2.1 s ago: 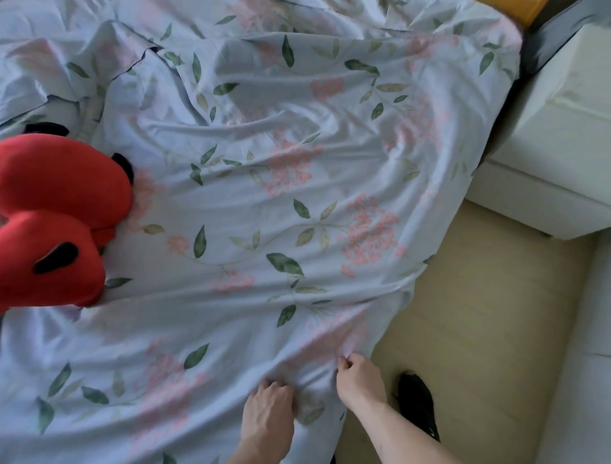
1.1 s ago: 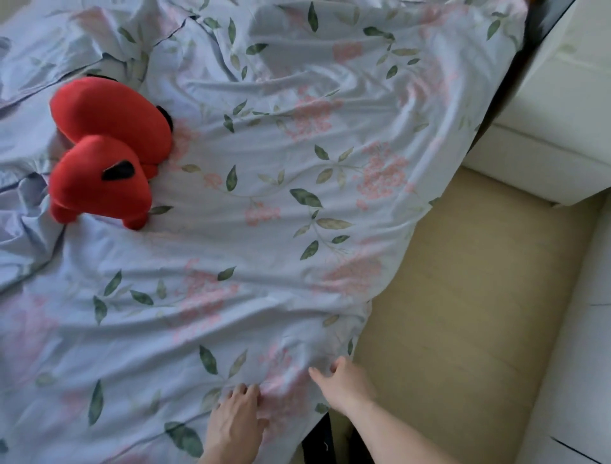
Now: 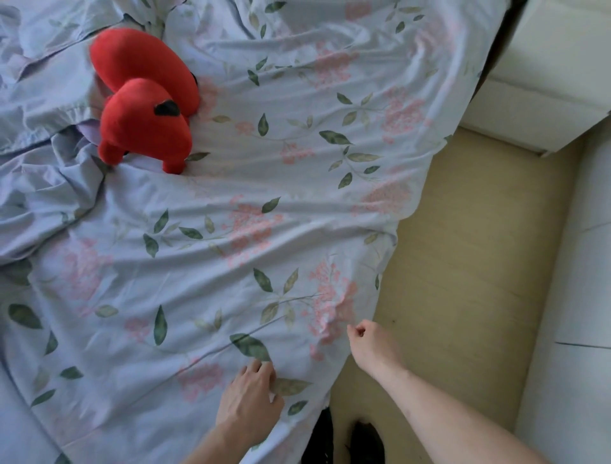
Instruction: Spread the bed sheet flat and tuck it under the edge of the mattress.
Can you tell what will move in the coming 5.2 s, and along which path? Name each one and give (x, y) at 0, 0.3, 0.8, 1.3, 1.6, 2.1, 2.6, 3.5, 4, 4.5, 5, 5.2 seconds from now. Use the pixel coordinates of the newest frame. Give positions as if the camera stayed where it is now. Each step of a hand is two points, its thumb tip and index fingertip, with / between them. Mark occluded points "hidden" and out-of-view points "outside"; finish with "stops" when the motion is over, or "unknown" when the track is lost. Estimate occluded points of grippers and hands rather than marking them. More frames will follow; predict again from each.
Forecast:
pale blue floral bed sheet: (234, 182) (232, 198) (221, 196) (203, 231) (194, 255) (160, 280) (173, 296) (139, 374) (118, 396) (107, 415) outside outside
left hand: (283, 387)/(278, 377) (279, 392)/(275, 377) (266, 436)/(265, 412) outside/(233, 463) outside outside outside outside outside outside outside outside
right hand: (350, 323)/(358, 343) (329, 343)/(329, 355) (338, 374)/(353, 399) (310, 427)/(328, 458) (266, 440)/outside outside outside outside outside outside outside outside

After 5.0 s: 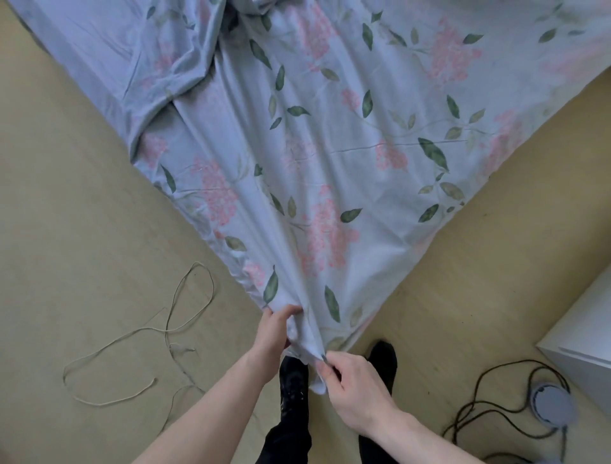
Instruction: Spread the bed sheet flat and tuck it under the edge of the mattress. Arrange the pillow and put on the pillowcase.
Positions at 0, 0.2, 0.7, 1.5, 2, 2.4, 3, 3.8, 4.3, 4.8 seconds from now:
pale blue floral bed sheet: (334, 115) (328, 115) (320, 136) (357, 147) (366, 126) (387, 35) stops
left hand: (299, 308)/(295, 308) (278, 295)/(288, 301) (272, 345)/(285, 344) (268, 356)/(278, 357) (270, 357)/(268, 368) (230, 407)/(228, 390) outside outside outside (26, 42)/(47, 48)
right hand: (320, 358)/(340, 379) (326, 360)/(348, 381) (319, 359)/(322, 387) (345, 418)/(344, 415) (349, 412)/(352, 405) (314, 349)/(312, 338) (114, 299)/(141, 264) (211, 169)/(221, 162) (151, 132)/(177, 136) (55, 192)/(89, 198)

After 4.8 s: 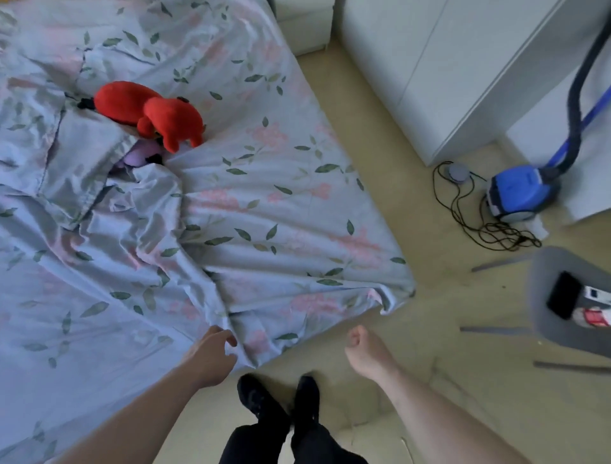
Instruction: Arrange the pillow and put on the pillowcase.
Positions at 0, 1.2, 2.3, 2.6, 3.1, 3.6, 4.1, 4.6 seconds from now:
pale blue floral bed sheet: (210, 167) (280, 219) (245, 216) (211, 202) (164, 185) (70, 183) (109, 161) (127, 161)
left hand: (235, 350)/(237, 342) (296, 315)/(294, 307) (202, 364)/(202, 365) (180, 360)/(167, 360) (111, 320)/(115, 313) (41, 331)/(47, 332) (78, 270)/(76, 281) (101, 244)/(106, 247)
right hand: (349, 344)/(349, 335) (379, 309)/(379, 304) (237, 359)/(232, 330) (225, 348)/(221, 353) (236, 335)/(231, 336) (83, 326)/(65, 333) (115, 323)/(99, 330) (138, 312)/(121, 317)

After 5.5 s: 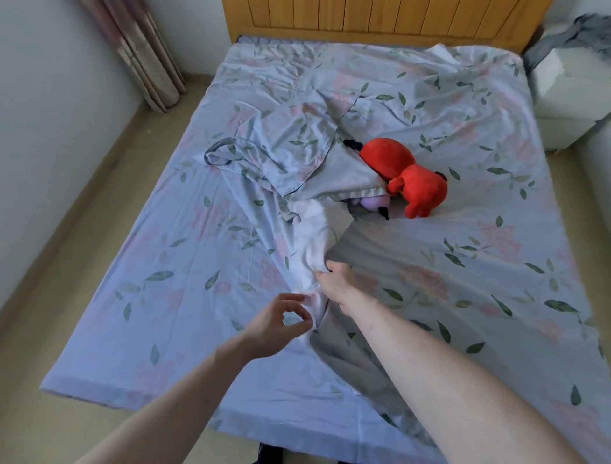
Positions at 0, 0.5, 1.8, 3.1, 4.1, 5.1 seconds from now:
pale blue floral bed sheet: (401, 230) (387, 220) (335, 265) (318, 305) (204, 418) outside
left hand: (310, 321)/(310, 322) (286, 250)/(282, 259) (180, 321)/(192, 309) (39, 368)/(59, 368) outside outside
right hand: (320, 274)/(316, 280) (319, 279)/(327, 293) (194, 366)/(222, 379) (188, 432)/outside outside outside

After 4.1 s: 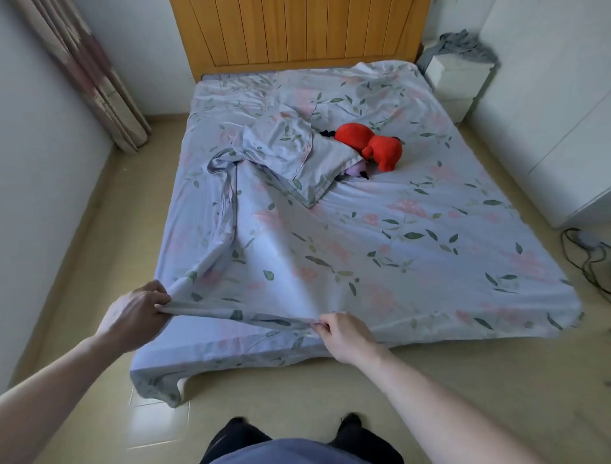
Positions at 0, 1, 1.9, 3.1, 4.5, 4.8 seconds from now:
pale blue floral bed sheet: (358, 201) (238, 228) (215, 242) (226, 254) (223, 287) (230, 290)
left hand: (164, 311)/(162, 318) (68, 357)/(84, 354) (126, 338)/(143, 353) (80, 357)/(91, 368) (132, 315)/(128, 323) (136, 324)/(132, 330)
right hand: (315, 321)/(329, 337) (185, 380)/(191, 391) (102, 390)/(93, 386) (113, 405)/(117, 416) (114, 463)/(110, 463) (121, 446)/(127, 454)

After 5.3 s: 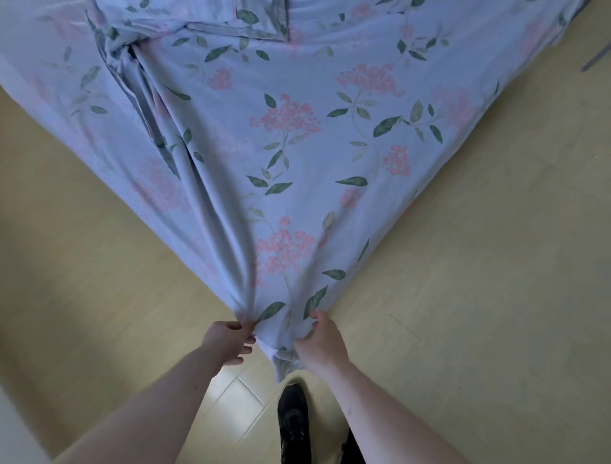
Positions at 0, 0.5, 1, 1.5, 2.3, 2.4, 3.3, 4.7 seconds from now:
pale blue floral bed sheet: (325, 110) (292, 53) (299, 25) outside outside outside outside outside
left hand: (254, 322)/(253, 334) (259, 304)/(264, 315) (215, 195)/(219, 214) (128, 177)/(138, 193) (43, 183)/(74, 153) (53, 170)/(83, 131) (58, 63)/(66, 64) outside
right hand: (298, 336)/(308, 313) (272, 318)/(274, 301) (292, 298)/(297, 302) (250, 288)/(254, 262) (143, 196)/(119, 200) (139, 194)/(124, 203) (165, 186)/(148, 178) outside

